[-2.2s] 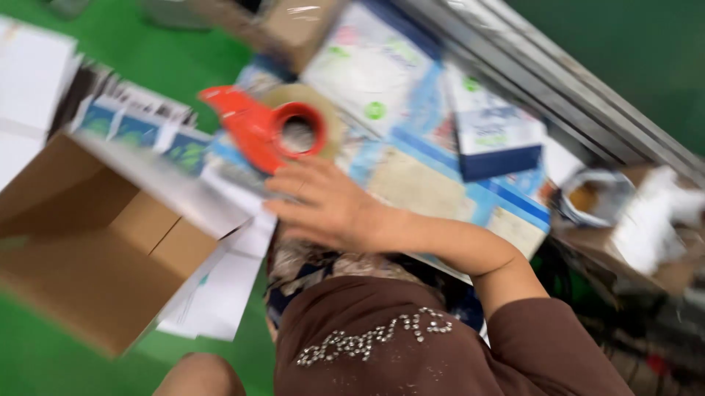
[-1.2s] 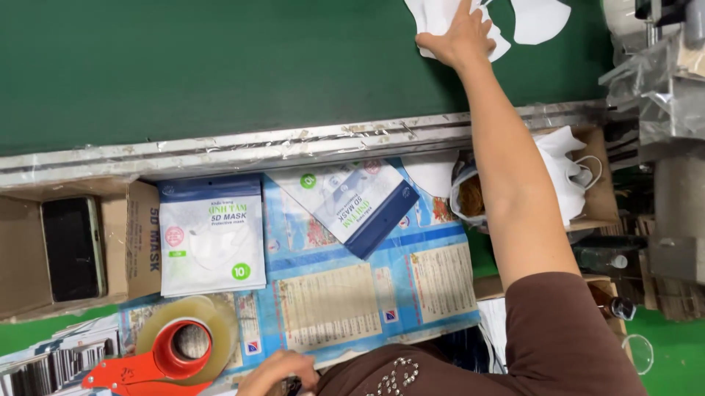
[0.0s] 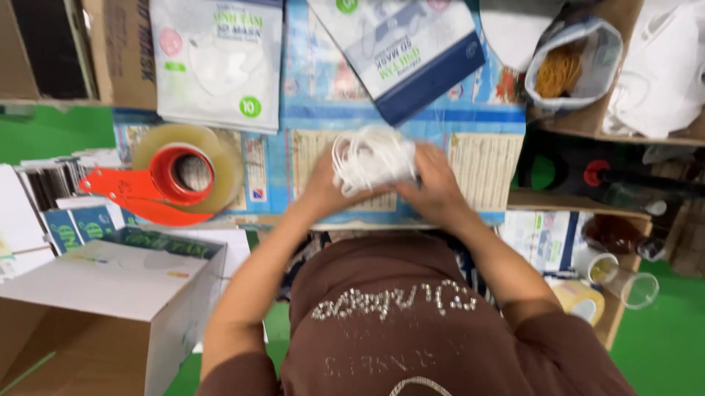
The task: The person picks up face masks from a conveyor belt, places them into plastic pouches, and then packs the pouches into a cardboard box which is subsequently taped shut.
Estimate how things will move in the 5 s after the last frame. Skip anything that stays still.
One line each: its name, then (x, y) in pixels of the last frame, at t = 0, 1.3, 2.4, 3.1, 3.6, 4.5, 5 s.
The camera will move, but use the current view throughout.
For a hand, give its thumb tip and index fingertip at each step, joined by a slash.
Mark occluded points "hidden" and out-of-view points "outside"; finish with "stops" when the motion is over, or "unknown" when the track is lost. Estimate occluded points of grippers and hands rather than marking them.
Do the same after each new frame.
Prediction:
stack of white face masks: (374, 161) (472, 106) (434, 155) hidden hidden hidden hidden
white and blue mask pouch: (402, 46) (392, 46) (362, 105) (397, 189) (410, 186) (394, 197) (393, 184)
left hand: (383, 194)/(375, 162) (399, 92)/(400, 90) (402, 146)/(388, 123) (409, 192)/(421, 154) (412, 183)/(398, 181) (418, 178)/(414, 169) (388, 161)/(385, 156)
right hand: (394, 185)/(401, 149) (438, 129)/(436, 112) (403, 160)/(401, 140) (423, 190)/(409, 176) (432, 190)/(435, 148) (409, 192)/(410, 188) (418, 196)/(420, 196)

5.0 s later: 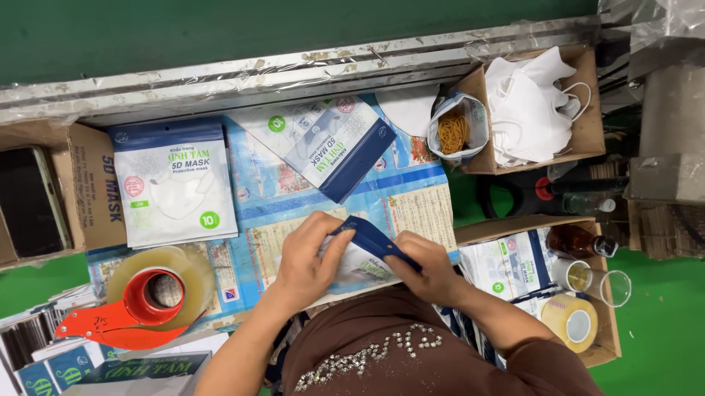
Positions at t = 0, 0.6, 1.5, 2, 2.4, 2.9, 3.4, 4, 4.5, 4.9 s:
stack of white face masks: hidden hidden outside outside outside outside outside outside (310, 9) (323, 233)
white and blue mask pouch: (361, 253) (293, 201) (148, 163) stops
left hand: (351, 235)/(348, 231) (259, 206)/(242, 195) (289, 176)/(256, 153) (285, 174)/(260, 155) (283, 173)/(259, 156) (282, 171)/(256, 158) (278, 172)/(256, 159) (277, 171)/(258, 160) (293, 181)/(255, 159) (320, 229)/(316, 203)
right hand: (388, 259)/(389, 258) (400, 234)/(392, 229) (315, 0)/outside (322, 2)/outside (322, 1)/outside outside (328, 5)/outside outside (360, 46)/outside (343, 251)/(335, 198)

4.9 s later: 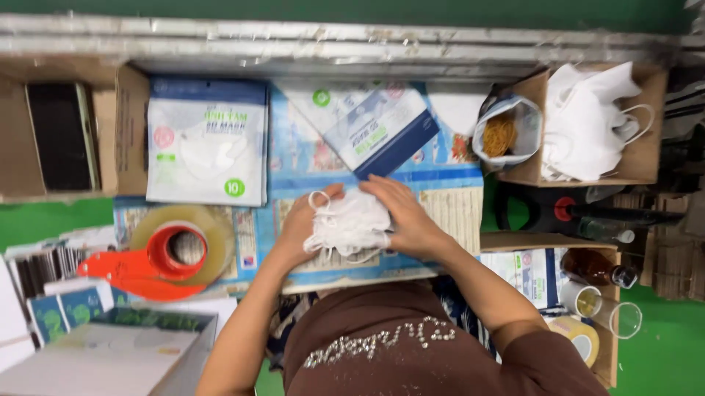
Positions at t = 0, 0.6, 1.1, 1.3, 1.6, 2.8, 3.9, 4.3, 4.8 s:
stack of white face masks: (350, 222) (373, 240) (392, 275) (389, 273) (429, 213) (476, 194) hidden hidden hidden
white and blue mask pouch: (372, 126) (372, 126) (372, 126) (372, 126) (372, 126) (392, 159) (407, 265) (383, 249) (226, 121)
left hand: (342, 217)/(339, 190) (374, 250)/(376, 227) (394, 271)/(403, 244) (388, 268)/(395, 240) (392, 209)/(401, 189) (422, 210)/(416, 203) (425, 251)/(415, 247) (388, 218)/(385, 210) (220, 141)/(172, 123)
right hand: (366, 242)/(364, 187) (389, 242)/(387, 208) (393, 247)/(389, 219) (392, 252)/(387, 218) (423, 224)/(420, 199) (434, 206)/(433, 190) (431, 253)/(432, 245) (434, 255)/(433, 247) (369, 138)/(373, 98)

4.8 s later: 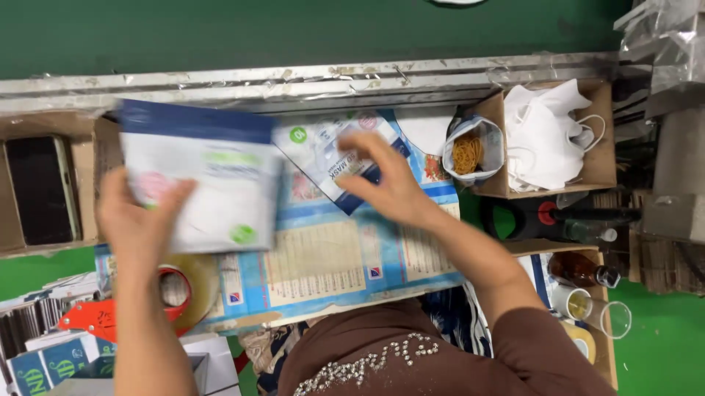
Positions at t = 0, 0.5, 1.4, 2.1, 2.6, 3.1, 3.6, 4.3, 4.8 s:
stack of white face masks: (457, 2) outside (370, 244) (362, 267) (393, 312) (446, 203) (426, 205) (409, 262) hidden
white and blue mask pouch: (201, 176) (160, 180) (199, 217) stops
white and blue mask pouch: (342, 156) (342, 156) (342, 156) (342, 156) (342, 156) (342, 165) (344, 173) (348, 227) (385, 291)
left hand: (198, 191)/(150, 177) (162, 197)/(132, 183) (304, 286)/(333, 244) (370, 297)/(363, 264) (379, 313)/(390, 294) (366, 213)/(365, 191) (359, 203)/(359, 197) (397, 260)/(383, 252) (414, 301)/(400, 259)
right hand: (342, 180)/(343, 143) outside (382, 279)/(373, 233) (372, 287)/(369, 240) (379, 292)/(376, 252) (413, 222)/(401, 217) (396, 223)/(397, 202) (395, 260)/(395, 234) (410, 299)/(404, 285)

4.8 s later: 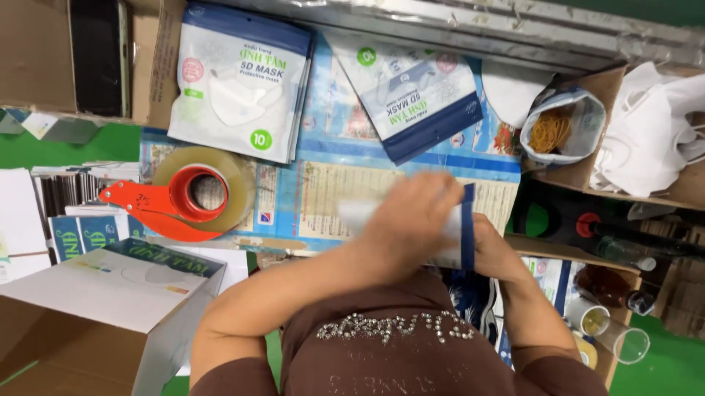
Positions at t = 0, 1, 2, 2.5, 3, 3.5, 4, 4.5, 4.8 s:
stack of white face masks: hidden hidden hidden (389, 129) (410, 192) (405, 227) (478, 151) (474, 151) (472, 133)
white and blue mask pouch: (424, 229) (415, 216) (215, 38) (251, 54) stops
white and blue mask pouch: (416, 97) (416, 97) (416, 97) (416, 97) (416, 97) (416, 97) (404, 85) (399, 82) (406, 83)
left hand: (457, 245)/(457, 197) (426, 193)/(423, 183) (214, 83)/(183, 60) (382, 143)/(384, 120) (366, 226)/(387, 179) (410, 224)/(416, 209) (405, 126)/(407, 119) (416, 125)/(414, 123) (420, 122)/(420, 119)
right hand: (439, 247)/(437, 231) (461, 240)/(458, 229) unknown

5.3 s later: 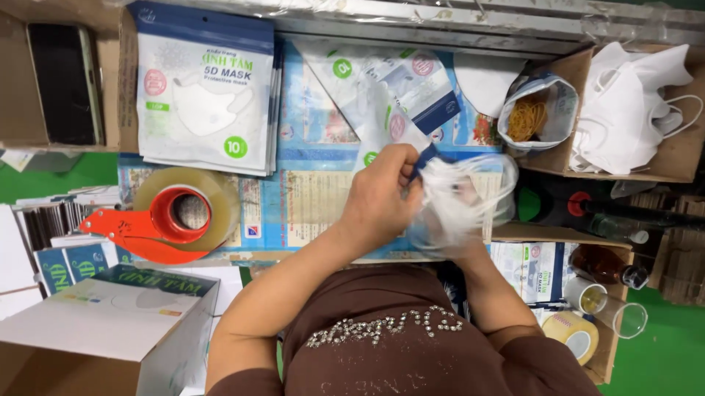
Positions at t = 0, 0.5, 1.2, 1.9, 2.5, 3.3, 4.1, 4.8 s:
white and blue mask pouch: hidden hidden hidden hidden hidden (238, 109) (326, 190) (105, 345)
white and blue mask pouch: hidden hidden hidden hidden hidden (226, 102) (340, 179) (110, 323)
white and blue mask pouch: (205, 90) (205, 90) (205, 90) (205, 90) (205, 90) (204, 96) (346, 179) (107, 308)
white and blue mask pouch: (394, 137) (416, 218) (431, 240) (412, 226) (332, 130) (209, 92) (379, 158) (117, 276)
white and blue mask pouch: hidden hidden hidden hidden hidden hidden (308, 199) (95, 375)
left hand: (425, 188)/(418, 164) (453, 246)/(453, 219) (436, 242)/(424, 231) (426, 217)/(406, 222) (300, 143)/(268, 126) (197, 101)/(136, 73) (302, 186)/(316, 162) (143, 309)/(168, 281)
right hand: (428, 195)/(431, 173) (437, 235)/(434, 206) (443, 238)/(453, 198) (440, 242)/(439, 234) (413, 157)/(403, 118) (231, 121)/(244, 82) (404, 267)/(398, 166) (385, 213)/(376, 183)

